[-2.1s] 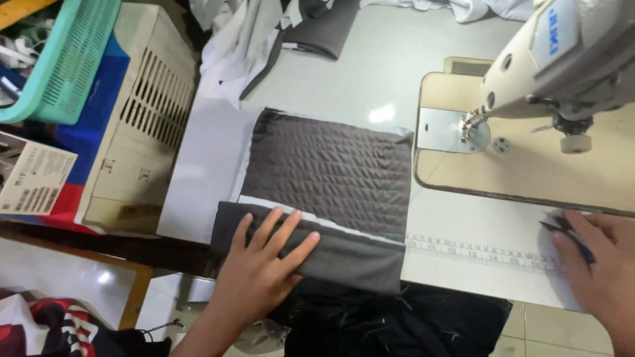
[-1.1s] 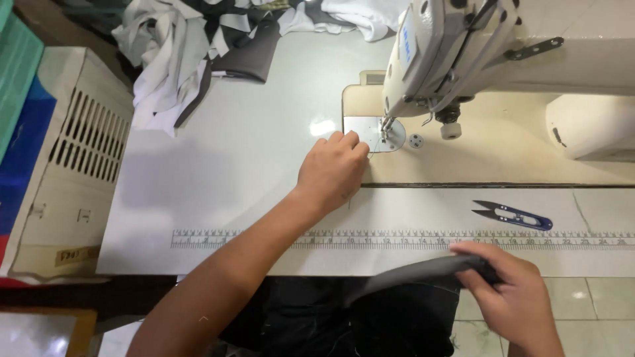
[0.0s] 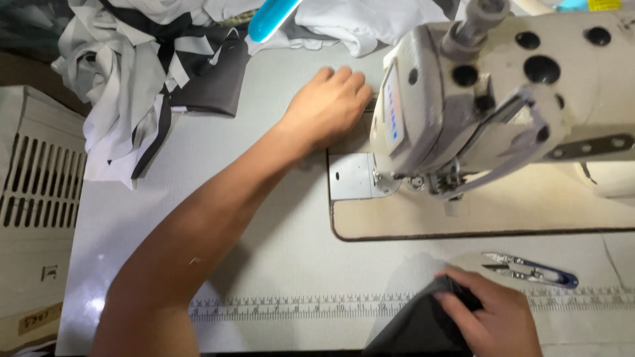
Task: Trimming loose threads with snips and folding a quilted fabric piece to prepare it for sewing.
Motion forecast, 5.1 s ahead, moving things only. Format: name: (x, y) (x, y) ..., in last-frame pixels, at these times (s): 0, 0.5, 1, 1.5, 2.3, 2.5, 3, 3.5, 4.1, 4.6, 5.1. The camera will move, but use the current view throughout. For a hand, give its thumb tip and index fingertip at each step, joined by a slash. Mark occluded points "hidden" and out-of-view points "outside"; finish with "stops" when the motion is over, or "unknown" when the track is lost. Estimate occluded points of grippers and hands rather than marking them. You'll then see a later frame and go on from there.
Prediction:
gray quilted fabric piece: (422, 327) (392, 318) (400, 307) (391, 292) (461, 338) (396, 327) (325, 337) (297, 311) (336, 306) (332, 301) (326, 305)
blue thread snips: (531, 270) (531, 270) (543, 244) (559, 216) (559, 216) (559, 216) (559, 216) (559, 216) (559, 216) (546, 205) (322, 247)
left hand: (357, 100)/(356, 101) (349, 240)/(366, 203) (361, 244)/(367, 215) (357, 238)/(351, 223) outside (301, 321)/(287, 333) (282, 282)/(280, 275) (307, 235)/(287, 247) (294, 240)/(298, 215) (308, 208)/(312, 212) (306, 213)/(310, 216)
right hand: (442, 292)/(442, 272) (375, 230)/(372, 206) (561, 258)/(554, 243) (443, 279)/(449, 239) (585, 308)/(579, 295) (519, 316)/(529, 293) (425, 338)/(432, 301) (338, 323)/(328, 297) (451, 256)/(445, 226) (544, 206)/(551, 194) (357, 236)/(356, 225)

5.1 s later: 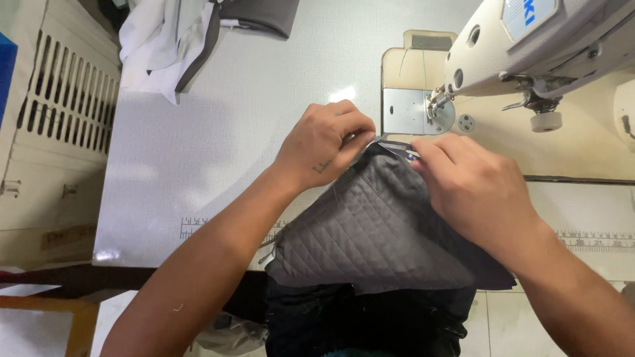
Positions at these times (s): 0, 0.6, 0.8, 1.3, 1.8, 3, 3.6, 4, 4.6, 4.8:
gray quilted fabric piece: (382, 226) (377, 227) (378, 227) (376, 227) (376, 226) (359, 210) (353, 213) (351, 219) (356, 219) (356, 221)
blue thread snips: (407, 153) (395, 148) (398, 150) (395, 153) (393, 152) (389, 145) (376, 144) (371, 148) (375, 155) (372, 156)
left hand: (370, 135)/(372, 139) (369, 133)/(368, 139) (366, 128)/(366, 135) (367, 138)/(366, 143) (364, 133)/(362, 139) (358, 148)/(359, 149) (353, 143)/(354, 148) (351, 141)/(353, 147) (348, 155)/(348, 154) (348, 150)/(344, 153)
right hand: (420, 160)/(420, 149) (409, 154)/(416, 156) (413, 154)/(414, 151) (406, 163)/(407, 151) (406, 161)/(405, 151) (400, 178)/(398, 155) (393, 170)/(388, 153) (391, 170)/(386, 152) (395, 178)/(390, 157) (392, 179)/(387, 158)

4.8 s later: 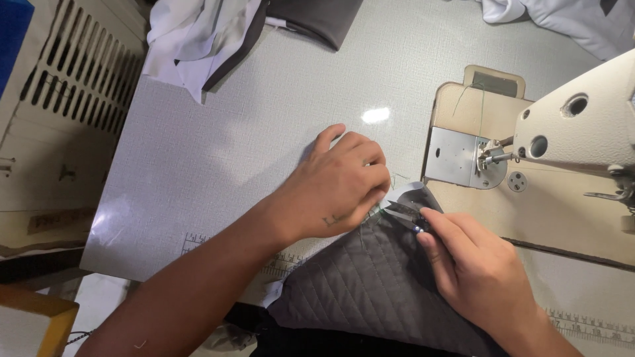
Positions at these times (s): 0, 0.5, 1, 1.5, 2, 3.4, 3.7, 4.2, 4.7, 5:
blue thread snips: (417, 221) (420, 219) (413, 219) (413, 222) (405, 222) (404, 224) (406, 225) (419, 214) (426, 216) (428, 212)
left hand: (381, 195)/(376, 197) (382, 193)/(379, 196) (385, 193)/(380, 194) (376, 212)/(372, 204) (377, 197)/(371, 197) (377, 197)/(370, 200) (378, 192)/(373, 196) (387, 227)/(374, 207) (383, 207)/(372, 209) (386, 210)/(370, 218)
right hand: (425, 238)/(423, 213) (426, 235)/(424, 214) (421, 233)/(419, 214) (422, 239)/(418, 216) (416, 238)/(414, 215) (414, 240)/(411, 218) (414, 238)/(410, 220) (428, 230)/(425, 208) (435, 230)/(431, 208) (438, 227)/(434, 206)

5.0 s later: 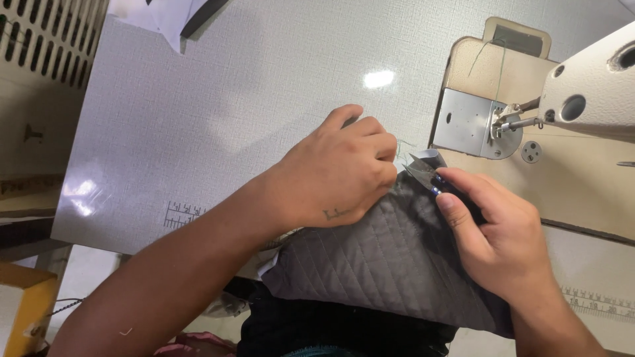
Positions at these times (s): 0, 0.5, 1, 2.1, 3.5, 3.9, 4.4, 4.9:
gray quilted fabric piece: (385, 248) (385, 249) (384, 247) (397, 268) (386, 268) (421, 261) (419, 251) (518, 345)
blue thread snips: (435, 182) (425, 193) (421, 194) (443, 210) (362, 276) (588, 246) outside outside
left hand: (390, 180)/(372, 188) (386, 162)/(375, 165) (393, 162)/(380, 167) (322, 254)/(323, 191) (292, 225)/(289, 229) (366, 308)/(373, 250) (437, 186)/(473, 150) outside
right hand: (445, 198)/(441, 176) (435, 212)/(431, 184) (431, 212)/(426, 188) (443, 203)/(446, 175) (377, 258)/(378, 231) (580, 253)/(592, 226) (494, 304)/(507, 299) unknown

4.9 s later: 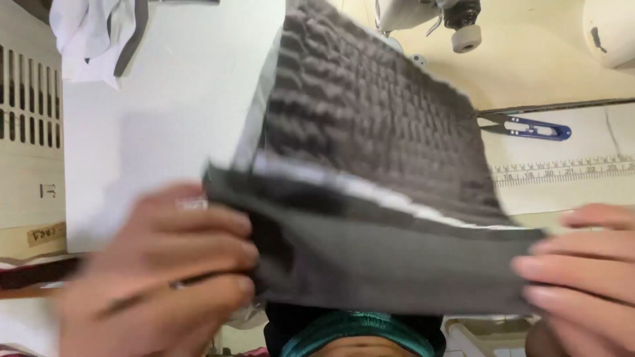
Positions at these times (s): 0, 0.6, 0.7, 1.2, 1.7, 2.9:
gray quilted fabric piece: (372, 188) (373, 304) (379, 294) (365, 175) (361, 166) (332, 166)
left hand: (207, 272)/(215, 271) (256, 326)/(251, 322) (252, 242)/(262, 232) (330, 181)/(337, 137) (317, 173)/(293, 126) (340, 155)/(336, 94)

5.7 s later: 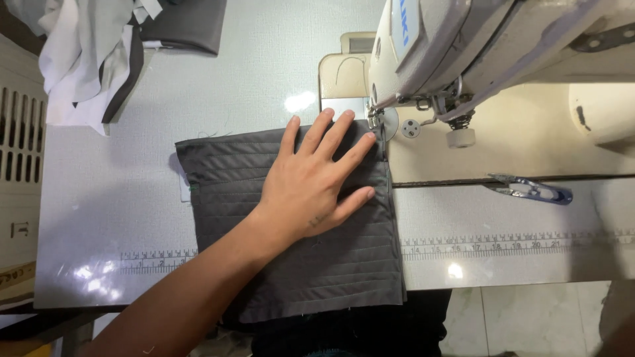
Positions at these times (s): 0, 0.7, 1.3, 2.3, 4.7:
gray quilted fabric piece: (298, 218) (298, 212) (296, 203) (291, 153) (272, 93)
left hand: (374, 193)/(372, 137) (357, 210)/(340, 147) (352, 248)/(331, 187) (340, 191)/(324, 128) unknown
right hand: (622, 256)/(616, 200) (367, 207)/(377, 155) (348, 277)/(376, 209) (355, 233)/(376, 176) (365, 197)/(376, 155)

